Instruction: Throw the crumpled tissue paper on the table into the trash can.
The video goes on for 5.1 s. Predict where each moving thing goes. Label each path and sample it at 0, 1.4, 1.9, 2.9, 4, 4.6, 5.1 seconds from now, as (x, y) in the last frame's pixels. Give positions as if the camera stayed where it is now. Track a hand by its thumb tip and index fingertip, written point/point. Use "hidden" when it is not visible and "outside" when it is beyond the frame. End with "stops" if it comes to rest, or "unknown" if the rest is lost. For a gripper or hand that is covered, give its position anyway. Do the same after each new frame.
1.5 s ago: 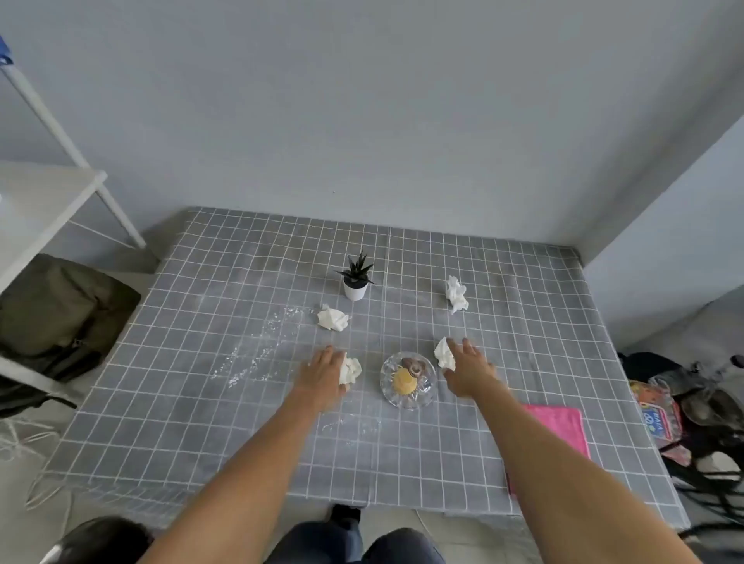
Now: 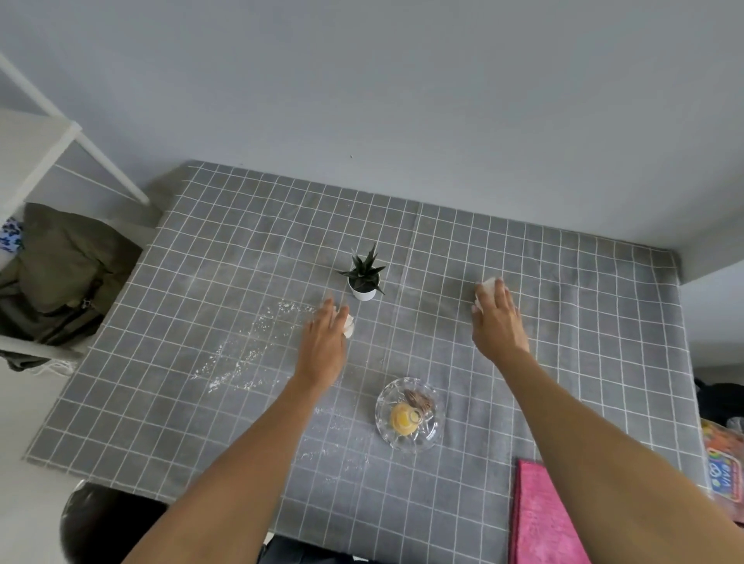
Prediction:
crumpled white tissue: (346, 324) (276, 342) (84, 467) (104, 538) (179, 492) stops
crumpled white tissue: (485, 293) (399, 306) (166, 391) (82, 490) (159, 485) stops
left hand: (342, 331)/(343, 303) (223, 409)/(220, 361) outside outside (14, 561)/outside outside outside
right hand: (479, 310)/(481, 286) (406, 371)/(377, 337) (127, 495)/(83, 472) outside (68, 519)/(48, 495) outside outside

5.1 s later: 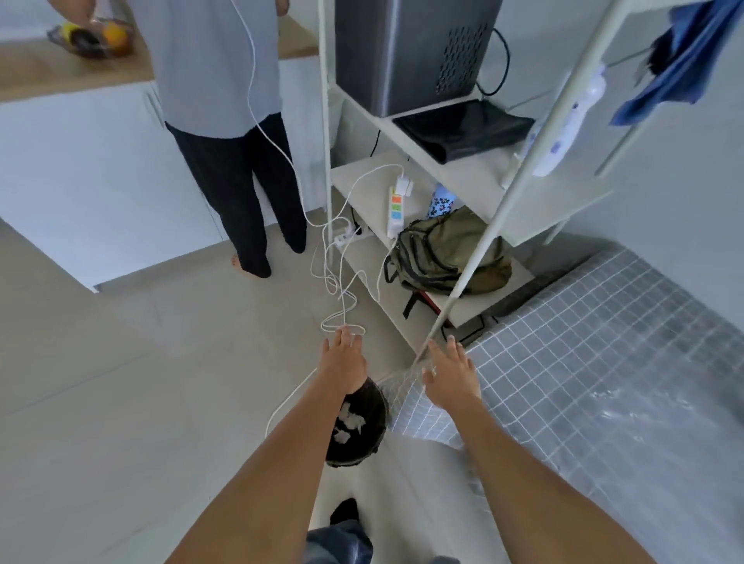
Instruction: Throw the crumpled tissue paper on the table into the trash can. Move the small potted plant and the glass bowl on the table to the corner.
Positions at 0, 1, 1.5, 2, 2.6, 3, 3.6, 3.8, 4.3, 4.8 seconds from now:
small plant in white pot: outside outside outside outside outside outside (721, 347) (683, 322) (643, 281) (637, 272)
glass bowl with yellow item: outside outside outside outside outside outside outside outside (693, 325) (669, 307)
left hand: (362, 353)/(356, 328) (704, 523)/(688, 470) outside outside outside outside (701, 363)/(707, 316) (666, 336)/(668, 293) (635, 293)/(629, 258) (636, 285)/(624, 255)
right hand: (428, 366)/(433, 334) outside outside outside outside outside outside (726, 395)/outside (667, 329)/(719, 307) (643, 309)/(689, 291)

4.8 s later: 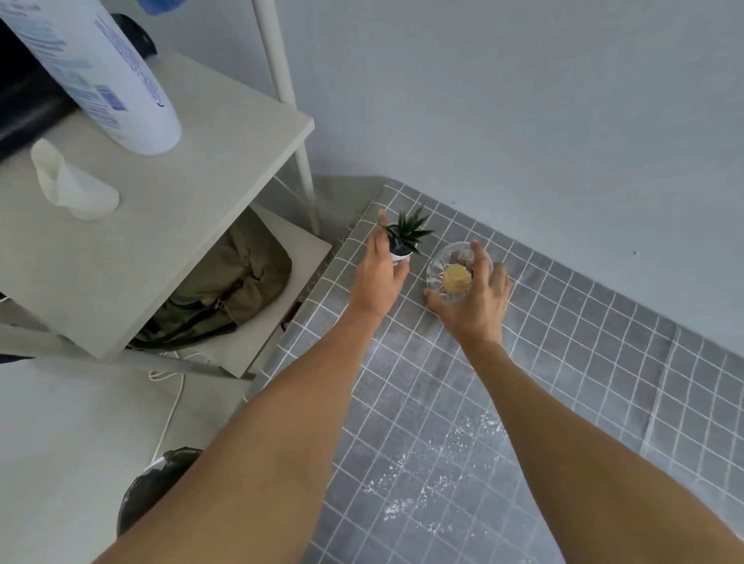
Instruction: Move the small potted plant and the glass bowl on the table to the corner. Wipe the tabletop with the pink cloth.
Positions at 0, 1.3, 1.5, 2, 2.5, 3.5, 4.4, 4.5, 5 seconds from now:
left hand: (408, 259)/(380, 216) (534, 502)/(500, 437) outside/(545, 528) outside outside outside outside outside outside
right hand: (426, 291)/(473, 243) (618, 542)/(639, 487) outside outside outside outside outside outside outside

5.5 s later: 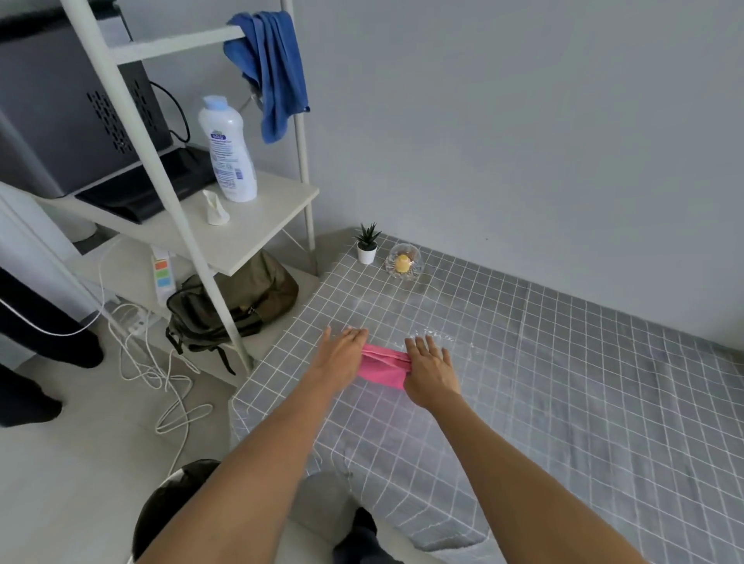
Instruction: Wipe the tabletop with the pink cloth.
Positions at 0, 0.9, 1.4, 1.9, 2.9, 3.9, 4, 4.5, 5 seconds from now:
pink cloth: (385, 365) (384, 343) (384, 350) (387, 354) (433, 382) (388, 376) (359, 366) (421, 392) (379, 386)
left hand: (356, 354)/(365, 322) (347, 356)/(354, 329) (342, 317)/(345, 300) (340, 321)/(344, 303) (337, 320)/(343, 303) (321, 329)/(327, 311) stops
right hand: (413, 365)/(410, 331) (381, 365)/(392, 341) (354, 327)/(380, 314) (366, 338)/(379, 318) (413, 361)/(427, 344) (368, 352)/(385, 336) (340, 347)/(355, 328) (401, 366)/(423, 352) (362, 365)/(376, 346)

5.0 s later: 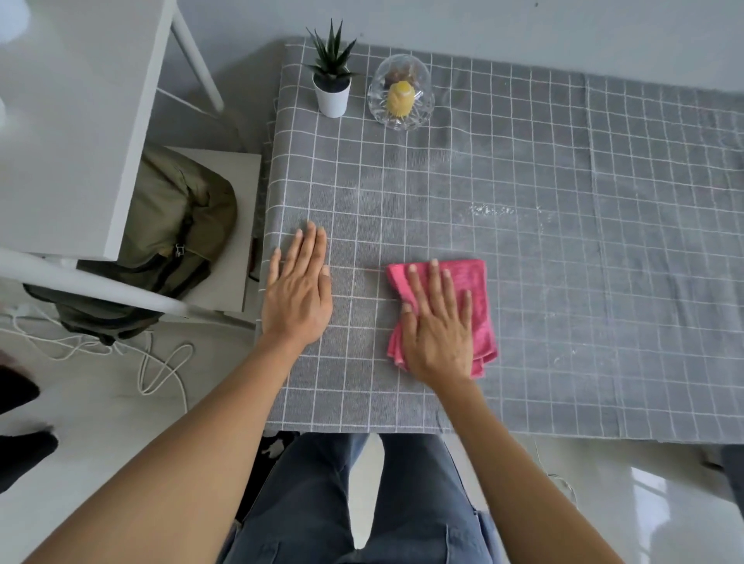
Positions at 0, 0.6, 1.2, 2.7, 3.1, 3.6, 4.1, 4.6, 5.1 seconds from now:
pink cloth: (442, 317) (378, 333) (423, 344) (469, 232) (398, 207) (387, 211) (376, 217) (456, 215) (424, 216)
left hand: (321, 268)/(314, 231) (303, 316)/(298, 279) (309, 318)/(301, 278) (319, 188)/(313, 152) stops
right hand: (412, 302)/(419, 264) (342, 318)/(352, 279) (389, 323)/(408, 286) (440, 205)/(459, 181) (368, 187)/(373, 155) (354, 197)/(355, 166) (338, 202)/(342, 171) (427, 191)/(441, 165) (393, 198)/(399, 168)

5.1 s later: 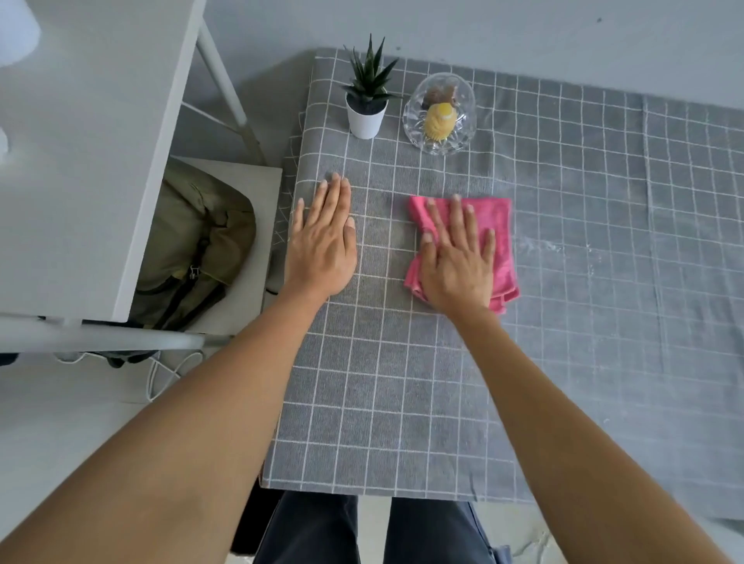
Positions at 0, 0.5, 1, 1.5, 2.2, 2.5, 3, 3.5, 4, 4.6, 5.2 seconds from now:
pink cloth: (463, 252) (433, 265) (518, 263) (525, 263) (530, 278) (609, 280) (534, 276) (556, 263) (605, 224) (577, 213) (573, 214)
left hand: (347, 220)/(340, 180) (346, 220)/(341, 179) (347, 219)/(342, 180) (442, 238)/(436, 201) (442, 238)/(438, 200) (444, 237)/(437, 199) (444, 238)/(437, 200) (437, 215)/(429, 179) (431, 196)/(423, 159) stops
right hand: (429, 232)/(437, 198) (395, 247)/(402, 208) (484, 241)/(493, 207) (491, 250)/(492, 214) (494, 266)/(494, 230) (579, 256)/(584, 224) (501, 264)/(500, 227) (524, 235)/(538, 205) (579, 197)/(594, 171) (544, 187)/(555, 159) (541, 190)/(549, 160)

